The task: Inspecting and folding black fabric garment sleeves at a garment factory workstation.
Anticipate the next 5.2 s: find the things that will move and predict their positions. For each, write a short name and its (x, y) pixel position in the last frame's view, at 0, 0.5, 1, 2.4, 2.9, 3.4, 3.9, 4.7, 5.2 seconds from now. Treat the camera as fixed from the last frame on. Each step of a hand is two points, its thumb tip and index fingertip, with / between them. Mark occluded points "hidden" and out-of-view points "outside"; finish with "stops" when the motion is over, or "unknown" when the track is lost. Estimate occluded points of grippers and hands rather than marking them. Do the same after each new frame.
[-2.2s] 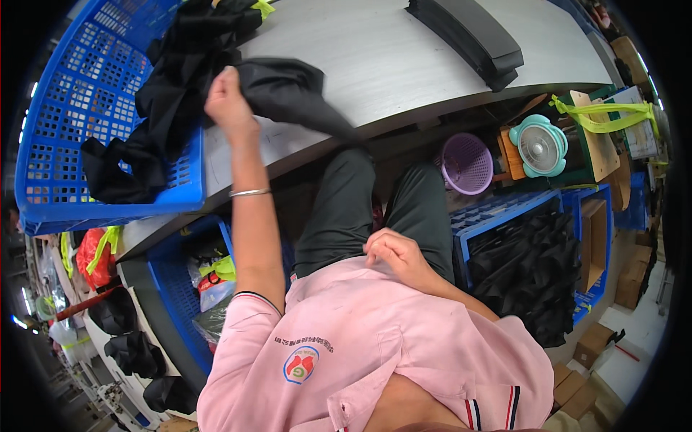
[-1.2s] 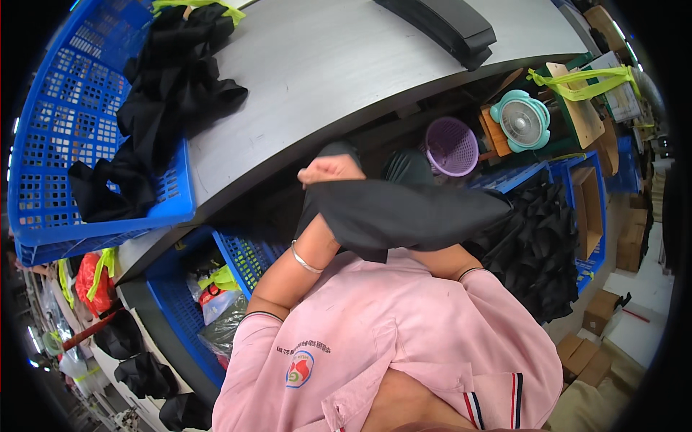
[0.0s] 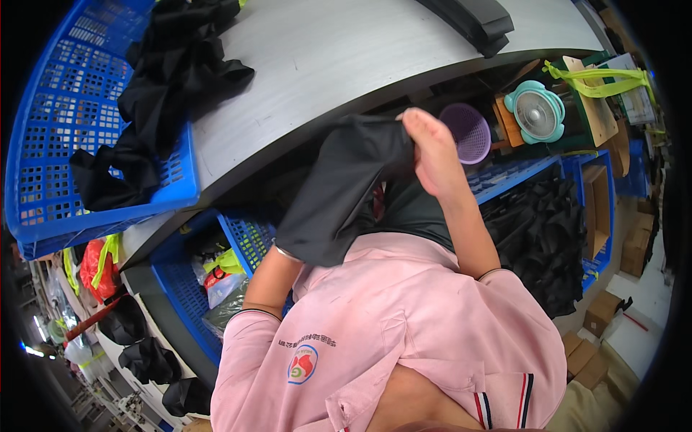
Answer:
black fabric sleeve with loop: (344, 184) (331, 145) (327, 68) (333, 43) (354, 16) (349, 11) stops
dark gray stiff insert panel: (479, 11) (479, 11) (479, 11) (479, 11) (479, 11) (479, 11) (479, 11) outside (357, 60)
left hand: (337, 140)/(338, 122) (344, 157)/(340, 134) (319, 121)/(325, 111) (343, 81)/(338, 70) (324, 65)/(326, 52) (307, 54)/(315, 34) (320, 71)/(305, 52) (372, 122)/(371, 106) (385, 110)/(382, 85)
right hand: (407, 118)/(397, 126) (397, 124)/(405, 96) (404, 51)/(402, 48) (386, 85)/(381, 77) (380, 70)/(385, 63) (398, 71)/(402, 56) (466, 9)/(470, 7) (465, 6)/(467, 6) (435, 123)/(431, 112)

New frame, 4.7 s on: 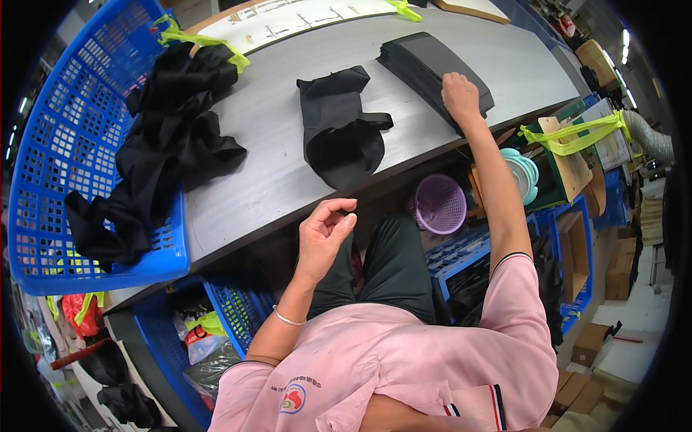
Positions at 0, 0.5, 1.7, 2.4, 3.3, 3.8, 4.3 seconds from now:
black fabric sleeve with loop: (338, 126) (338, 126) (338, 114) (365, 173) (388, 202) (382, 188) (358, 156)
dark gray stiff insert panel: (439, 65) (344, 184) (367, 214) (369, 259) (378, 275) hidden hidden
left hand: (354, 218)/(354, 202) (366, 212)/(364, 179) (319, 165)/(323, 139) (330, 233)/(320, 195) (362, 251)/(374, 227) (353, 252)/(364, 222) (308, 222)/(310, 208)
right hand: (446, 84)/(449, 84) (411, 220)/(408, 212) (384, 243)/(389, 212) (376, 199)/(374, 183) (400, 202)/(385, 186) (396, 187)/(383, 178) (348, 203)/(344, 193)

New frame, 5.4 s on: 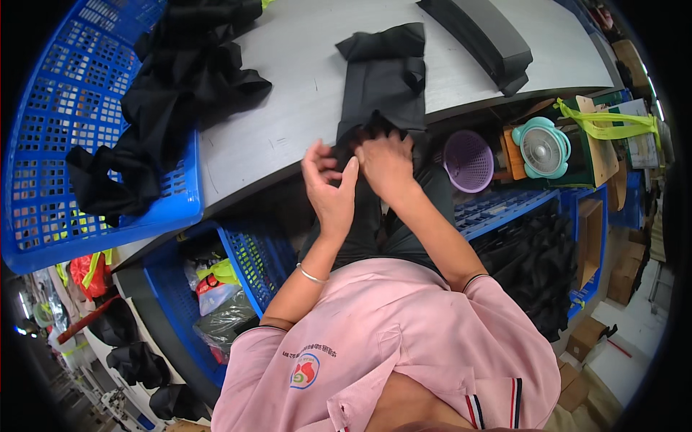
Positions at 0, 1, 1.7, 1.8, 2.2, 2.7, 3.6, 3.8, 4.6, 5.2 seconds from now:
black fabric sleeve with loop: (383, 92) (387, 177) (426, 185) (425, 192) (459, 223) (589, 267) hidden hidden hidden hidden
black fabric sleeve with loop: hidden hidden hidden hidden hidden hidden (257, 86) (345, 100) (439, 163) (362, 155)
left hand: (350, 160)/(329, 143) (345, 172)/(357, 161) (368, 162)/(365, 154) (370, 166)/(365, 158) (396, 177)/(402, 156) (337, 180)/(337, 168) (261, 77)/(261, 69) (339, 127)/(350, 112) (415, 198)/(426, 192) (324, 89)/(327, 93)
right hand: (354, 149)/(361, 139) (425, 176)/(424, 163) (471, 202)/(475, 196) (470, 206)/(476, 203) (486, 237)/(491, 230) (586, 286)/(587, 283) (386, 180)/(380, 161) (355, 151)/(345, 139) (415, 113)/(415, 118) (408, 217)/(405, 212)

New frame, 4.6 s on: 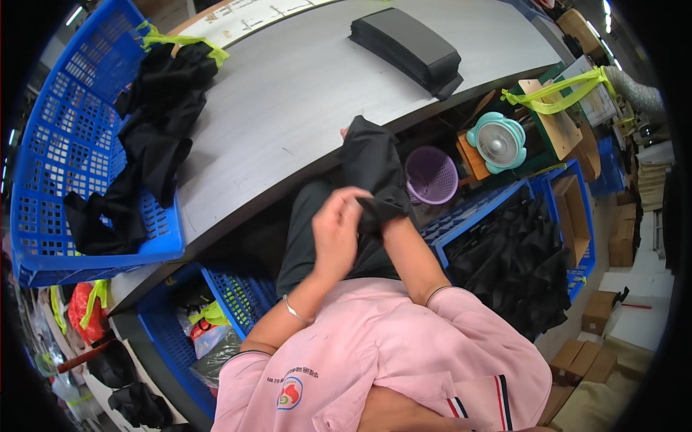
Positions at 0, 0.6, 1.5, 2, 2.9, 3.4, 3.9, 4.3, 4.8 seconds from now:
black fabric sleeve with loop: (374, 171) (306, 179) (345, 206) (354, 216) (281, 232) (276, 199) (260, 167) (286, 112) (287, 112)
left hand: (356, 205)/(365, 198) (264, 129)/(269, 132) (324, 181)/(341, 181) (403, 189)/(403, 168) (296, 208)/(292, 177) (290, 224)/(278, 194) (261, 178)/(263, 167) (252, 175)/(258, 173) (280, 146)/(288, 144)
right hand: (347, 134)/(349, 138) (358, 225)/(357, 223) (342, 151)/(343, 157) (298, 247)/(291, 237) (336, 193)/(332, 201) (342, 158)/(343, 137) (332, 137)/(337, 135) (343, 86)/(341, 83) (304, 151)/(308, 142)

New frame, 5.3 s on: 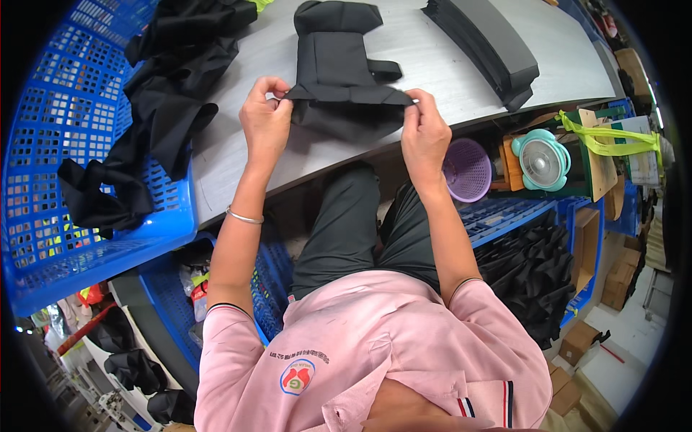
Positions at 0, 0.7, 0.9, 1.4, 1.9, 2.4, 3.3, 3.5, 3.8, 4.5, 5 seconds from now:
black fabric sleeve with loop: (343, 76) (364, 70) (364, 70) (364, 70) (364, 70) (364, 70) (317, 90) (330, 96) (394, 105) (437, 139) (440, 151)
dark gray stiff insert panel: (495, 38) (495, 38) (487, 31) (486, 48) (370, 194) (365, 194) (369, 135) (358, 147) (376, 163) (420, 207) (418, 211)
left hand: (290, 98)/(287, 90) (327, 109)/(299, 85) (330, 118)/(303, 93) (395, 173)/(398, 125) (364, 233)/(401, 173) (387, 203)/(384, 180) (351, 151)/(381, 137) (315, 164)/(337, 142) (403, 221)/(430, 205) (392, 210)/(413, 181) (394, 227)/(420, 204)
right hand: (401, 110)/(404, 99) (475, 58)/(490, 50) (495, 53)/(504, 48) (478, 127)/(483, 131) (408, 257)/(404, 256) (390, 247)/(397, 213) (396, 183)/(388, 147) (390, 201)/(384, 163) (383, 182)/(387, 177) (451, 164)/(434, 141) (450, 163)/(439, 139)

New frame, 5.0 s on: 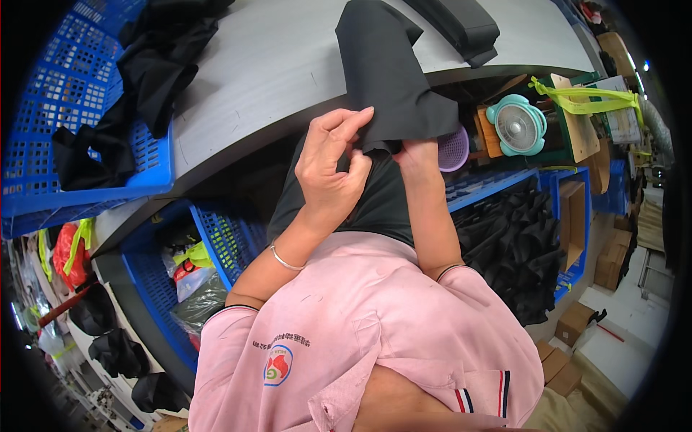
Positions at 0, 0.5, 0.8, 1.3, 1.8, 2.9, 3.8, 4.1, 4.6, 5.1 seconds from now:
black fabric sleeve with loop: (389, 78) (386, 83) (380, 72) (357, 57) (355, 54) (312, 54) (328, 113) (344, 143) (318, 151) (335, 164)
left hand: (351, 148)/(368, 111) (345, 151)/(367, 115) (345, 148)/(359, 110) (300, 118)/(302, 111) (326, 120)/(333, 129) (373, 104)/(375, 104) (299, 116)/(310, 111) (309, 137)/(319, 129) (301, 142)/(303, 135) (312, 147)/(319, 140)
right hand: (404, 95)/(395, 80) (404, 91)/(396, 81) (399, 82)/(393, 73) (343, 110)/(342, 90) (327, 98)/(328, 84) (315, 120)/(307, 101) (383, 115)/(388, 102) (374, 136)/(368, 137) (383, 141)/(366, 147) (366, 156)/(377, 164)

